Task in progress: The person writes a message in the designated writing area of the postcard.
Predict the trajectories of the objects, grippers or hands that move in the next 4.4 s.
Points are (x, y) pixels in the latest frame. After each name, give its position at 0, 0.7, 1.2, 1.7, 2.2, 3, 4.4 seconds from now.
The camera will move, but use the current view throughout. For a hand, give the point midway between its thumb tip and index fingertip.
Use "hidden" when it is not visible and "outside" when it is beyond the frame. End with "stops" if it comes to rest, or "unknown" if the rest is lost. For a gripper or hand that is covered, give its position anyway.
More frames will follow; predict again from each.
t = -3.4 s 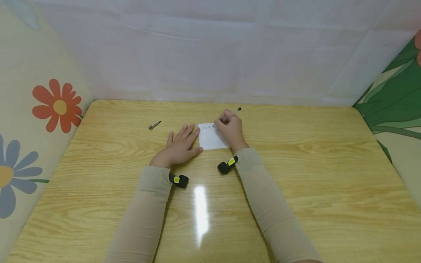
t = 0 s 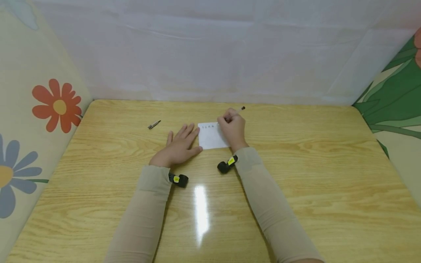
clear pen with black ends: (231, 117) (236, 117) (242, 119) (243, 123) stops
right hand: (209, 120) (211, 118) (216, 120) (217, 123) stops

